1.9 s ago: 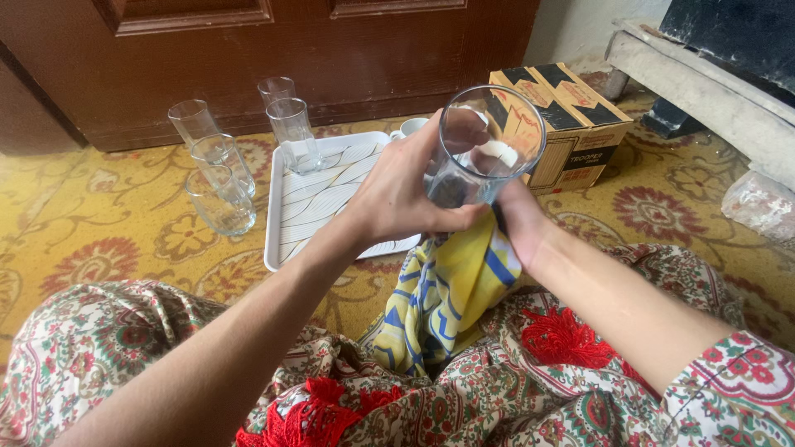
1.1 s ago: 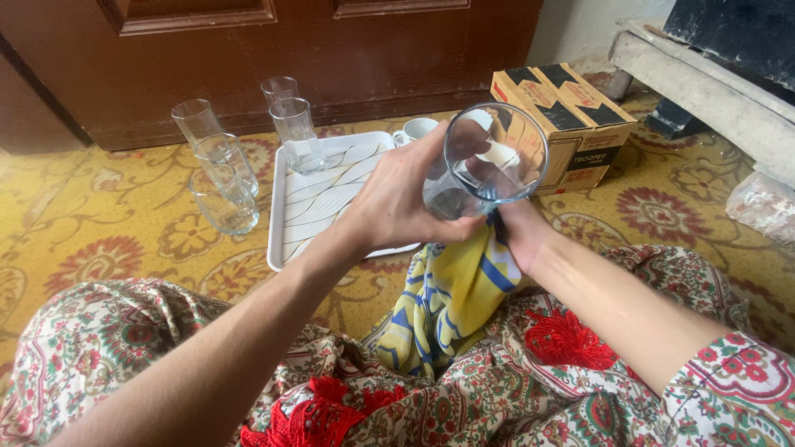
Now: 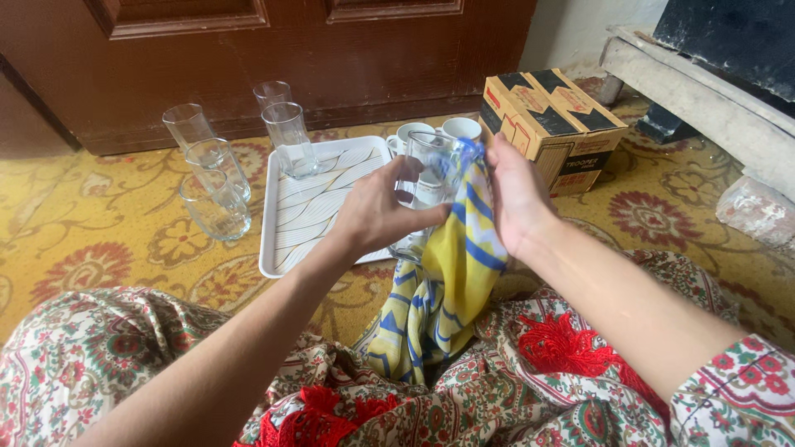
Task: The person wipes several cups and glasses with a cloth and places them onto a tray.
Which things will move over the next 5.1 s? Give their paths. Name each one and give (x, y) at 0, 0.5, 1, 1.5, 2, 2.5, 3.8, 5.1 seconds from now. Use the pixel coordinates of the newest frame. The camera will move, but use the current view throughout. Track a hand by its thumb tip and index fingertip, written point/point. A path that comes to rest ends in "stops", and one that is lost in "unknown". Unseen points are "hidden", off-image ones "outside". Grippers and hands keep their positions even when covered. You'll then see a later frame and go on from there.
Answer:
clear drinking glass: (425, 192) (427, 187) (419, 191) (417, 201) (413, 227) (411, 194) (416, 190) (416, 202)
yellow and blue patterned cloth: (445, 271) (446, 272) (447, 264) (449, 263) (447, 278) (444, 283) (440, 289) (437, 291)
left hand: (445, 216)/(418, 174) (449, 215)/(424, 153) (442, 204)/(409, 152) (434, 222)/(411, 156) (428, 256)/(416, 180) (405, 231)/(405, 156) (396, 230)/(410, 161) (409, 239)/(428, 167)
right hand: (497, 137)/(459, 150) (489, 136)/(452, 141) (473, 132)/(447, 141) (475, 152)/(457, 144) (441, 184)/(425, 157) (433, 193)/(444, 210) (422, 189)/(444, 156) (419, 236)/(396, 205)

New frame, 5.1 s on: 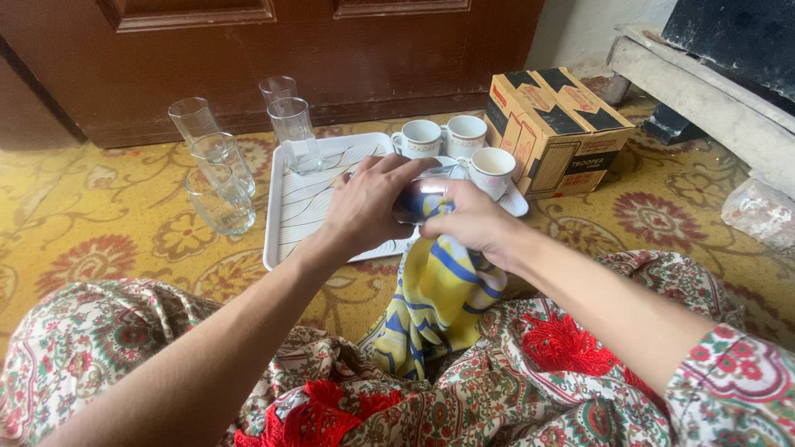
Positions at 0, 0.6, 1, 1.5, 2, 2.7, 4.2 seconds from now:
clear drinking glass: (420, 199) (430, 196) (407, 197) (413, 208) (411, 209) (399, 210) (416, 206)
left hand: (412, 235)/(432, 163) (413, 225)/(442, 156) (392, 230)/(419, 163) (394, 241)/(423, 174) (397, 239)/(425, 173) (384, 244)/(413, 180) (404, 231)/(425, 171)
right hand: (422, 233)/(400, 201) (426, 229)/(408, 198) (456, 226)/(419, 196) (452, 229)/(426, 199) (447, 221)/(423, 200) (437, 234)/(416, 214) (433, 211)/(411, 192)

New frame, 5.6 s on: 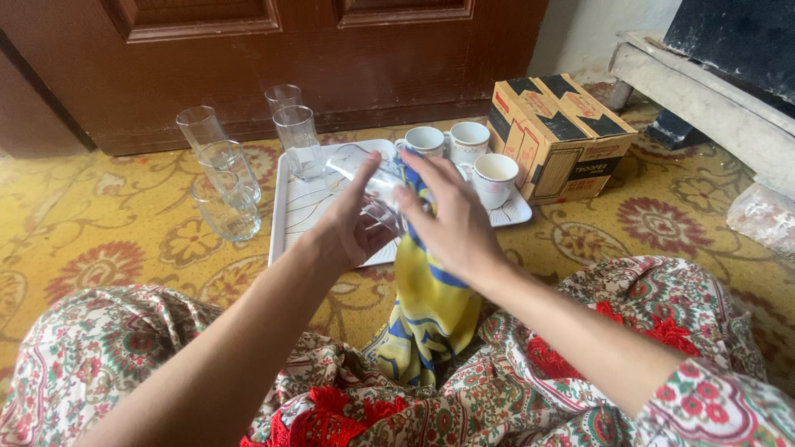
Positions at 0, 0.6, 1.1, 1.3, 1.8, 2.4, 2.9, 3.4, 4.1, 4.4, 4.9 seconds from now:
clear drinking glass: (370, 181) (377, 205) (384, 203) (376, 200) (382, 210) (384, 201) (371, 198) (371, 200) (369, 187) (414, 218) (400, 218)
yellow and blue patterned cloth: (431, 288) (436, 287) (439, 283) (435, 292) (438, 285) (443, 277) (438, 286) (439, 282) (446, 277) (450, 286) (448, 279)
left hand: (371, 155)/(385, 196) (355, 170)/(394, 226) (360, 173)/(404, 227) (352, 173)/(399, 223) (366, 175)/(395, 223) (373, 167)/(397, 219) (353, 165)/(391, 212) (363, 163)/(388, 209) (367, 155)/(376, 197) (409, 175)/(425, 209) (351, 177)/(404, 202)
right hand: (400, 187)/(406, 151) (419, 188)/(404, 172) (431, 182)/(424, 166) (420, 218)/(412, 201) (431, 201)/(417, 185) (458, 194)/(451, 176) (427, 214)/(426, 193) (423, 202)/(429, 184) (437, 196)/(438, 168) (438, 177)/(431, 150) (439, 176)/(412, 150)

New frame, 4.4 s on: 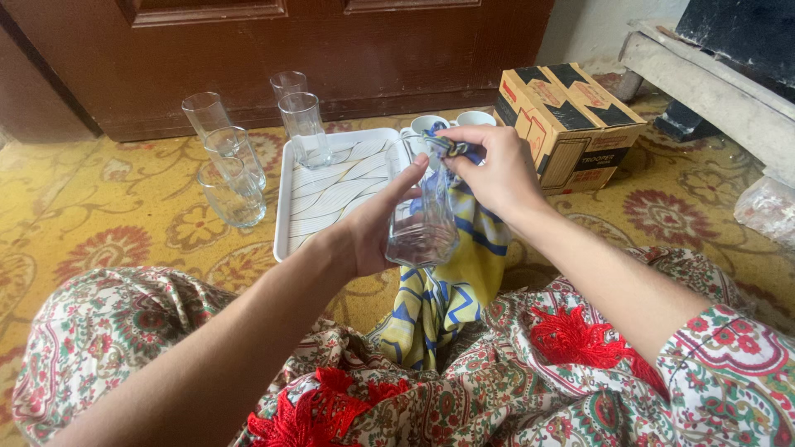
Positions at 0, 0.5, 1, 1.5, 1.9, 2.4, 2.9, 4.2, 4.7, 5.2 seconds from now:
clear drinking glass: (421, 202) (406, 202) (399, 190) (415, 199) (380, 185) (403, 185) (407, 193) (395, 184) (393, 187) (395, 200)
yellow and blue patterned cloth: (456, 271) (455, 263) (455, 261) (464, 266) (441, 273) (451, 261) (452, 262) (447, 279) (444, 259) (442, 267)
left hand: (417, 158)/(432, 194) (358, 161)/(410, 187) (380, 137)/(426, 192) (371, 162)/(425, 196) (357, 129)/(425, 172) (388, 143)/(416, 194) (392, 142)/(430, 181) (372, 140)/(413, 174) (384, 146)/(400, 182) (371, 153)/(414, 184)
right hand: (445, 161)/(439, 133) (447, 159)/(420, 132) (446, 180)/(428, 156) (455, 182)/(424, 168) (416, 209)/(394, 190) (434, 171)/(442, 141) (436, 165)/(435, 136) (436, 201)/(419, 198) (436, 191)/(444, 137) (403, 193)/(410, 163)

